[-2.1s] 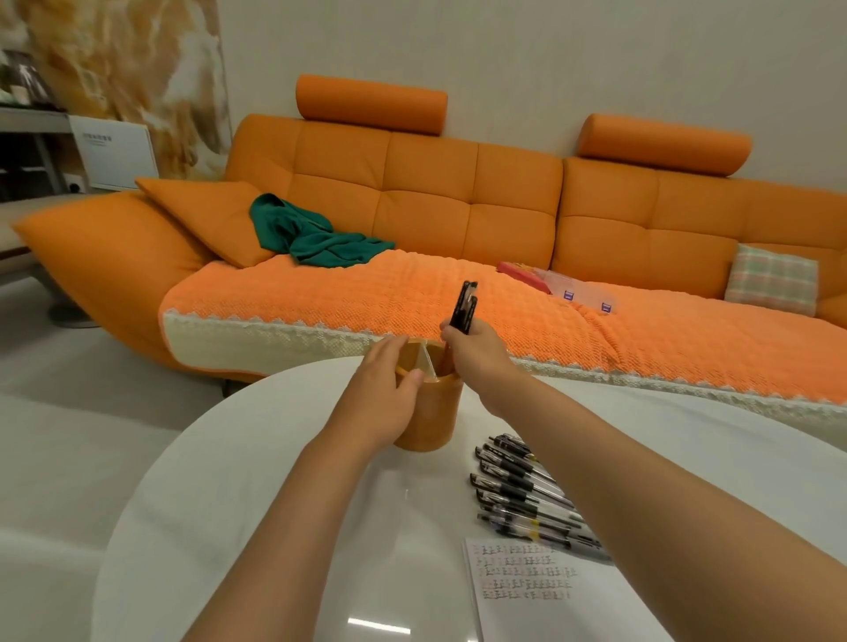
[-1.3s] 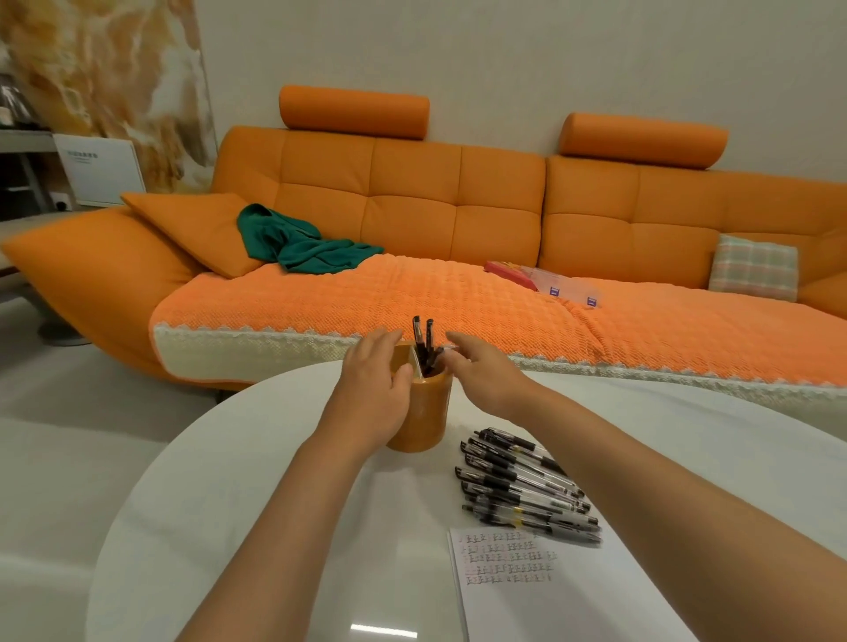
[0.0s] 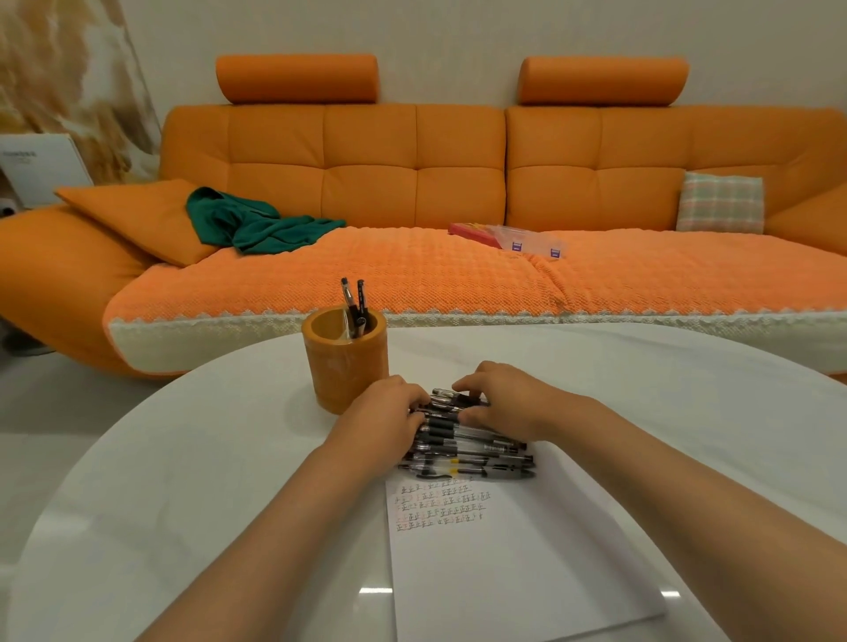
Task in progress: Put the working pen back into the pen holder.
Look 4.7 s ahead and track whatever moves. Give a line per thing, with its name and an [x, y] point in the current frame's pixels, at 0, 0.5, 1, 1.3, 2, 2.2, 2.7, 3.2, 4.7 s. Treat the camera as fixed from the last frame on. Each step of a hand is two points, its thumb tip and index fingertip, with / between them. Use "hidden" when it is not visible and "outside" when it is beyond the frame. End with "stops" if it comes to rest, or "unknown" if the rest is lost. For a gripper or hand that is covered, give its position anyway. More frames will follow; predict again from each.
bunch of black gel pens: [457, 404] [461, 404] [449, 359] [444, 367] [414, 317] [386, 256] [344, 283] [325, 309] [320, 312]
left hand: [424, 403]/[432, 389] [424, 405]/[426, 356] [422, 338]/[428, 311] [426, 329]/[432, 293] [319, 307]/[313, 274] [326, 333]/[308, 296] [322, 332]/[314, 301] [303, 316]/[292, 267] [417, 421]/[427, 395]
right hand: [456, 410]/[453, 380] [486, 406]/[461, 397] [451, 369]/[433, 367] [436, 368]/[413, 358] [403, 310]/[385, 288] [373, 243]/[365, 217] [323, 275]/[328, 260] [308, 324]/[310, 311] [445, 438]/[438, 405]

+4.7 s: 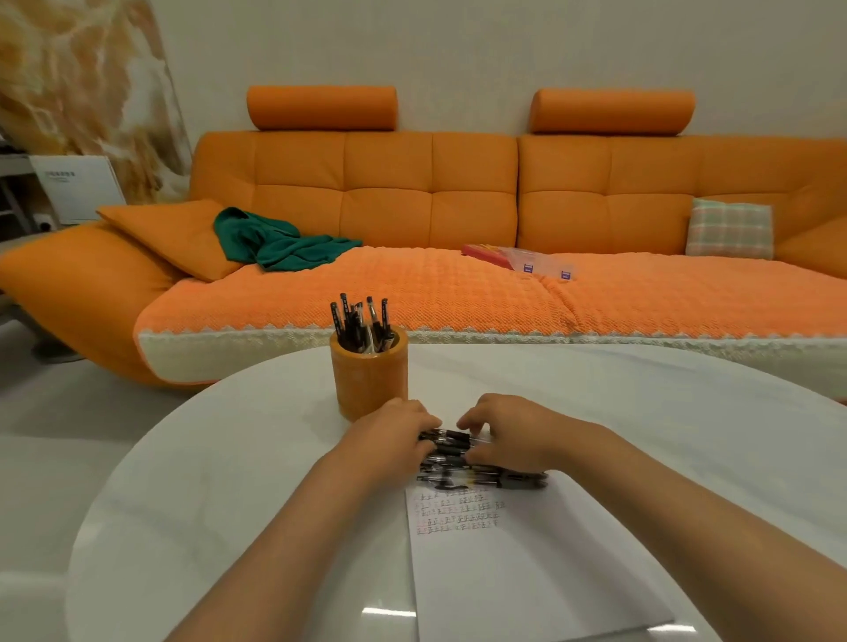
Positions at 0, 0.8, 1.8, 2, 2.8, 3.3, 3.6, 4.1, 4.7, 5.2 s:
bunch of black gel pens: [458, 446] [452, 441] [452, 427] [450, 423] [430, 382] [411, 283] [379, 258] [359, 308] [355, 324] [354, 324]
left hand: [435, 432]/[444, 408] [441, 439]/[443, 405] [431, 425]/[443, 415] [429, 419]/[442, 403] [429, 335]/[441, 311] [315, 300]/[320, 278] [337, 330]/[324, 292] [341, 329]/[339, 293] [339, 335]/[334, 294] [336, 328]/[332, 282]
right hand: [462, 449]/[455, 418] [459, 444]/[454, 420] [461, 433]/[459, 425] [459, 431]/[456, 426] [421, 380]/[407, 376] [397, 283]/[393, 265] [371, 255]/[371, 241] [341, 318]/[343, 312] [350, 320]/[354, 319] [348, 322]/[350, 297]

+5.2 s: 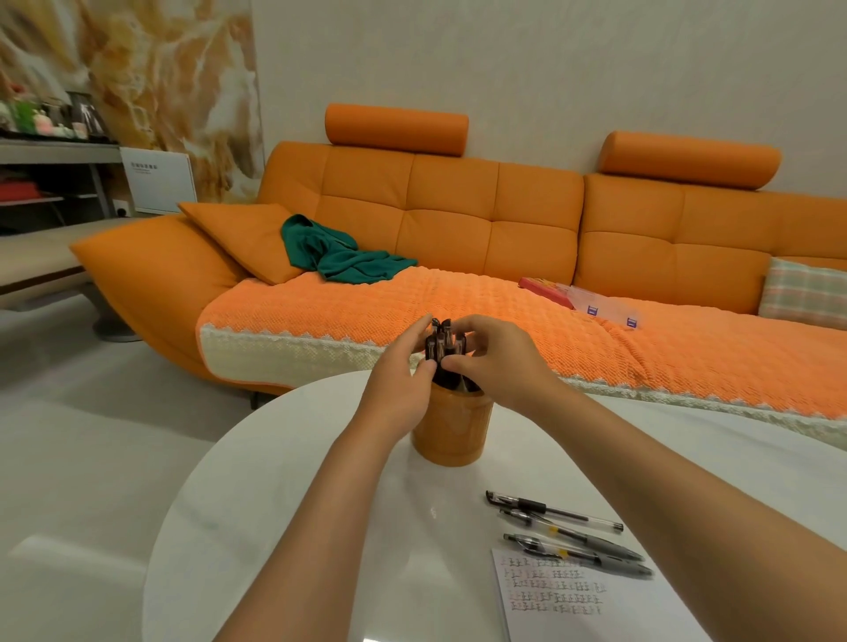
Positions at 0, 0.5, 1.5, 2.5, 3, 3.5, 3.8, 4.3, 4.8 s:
bunch of black and grey pens: [569, 536] [569, 536] [541, 521] [553, 443] [532, 432] [498, 295] [473, 317] [462, 335] [451, 349]
left hand: [429, 359]/[428, 310] [432, 353]/[414, 309] [542, 541]/[532, 493] [541, 428]/[536, 401] [532, 370]/[512, 307] [420, 358]/[411, 321] [442, 371]/[420, 325] [434, 360]/[431, 329] [428, 353]/[426, 314]
right hand: [443, 355]/[445, 328] [443, 354]/[444, 319] [556, 536]/[530, 489] [560, 455]/[551, 459] [526, 429]/[505, 420] [485, 292]/[488, 278] [457, 309]/[466, 295] [437, 339]/[446, 333] [429, 345]/[445, 320]

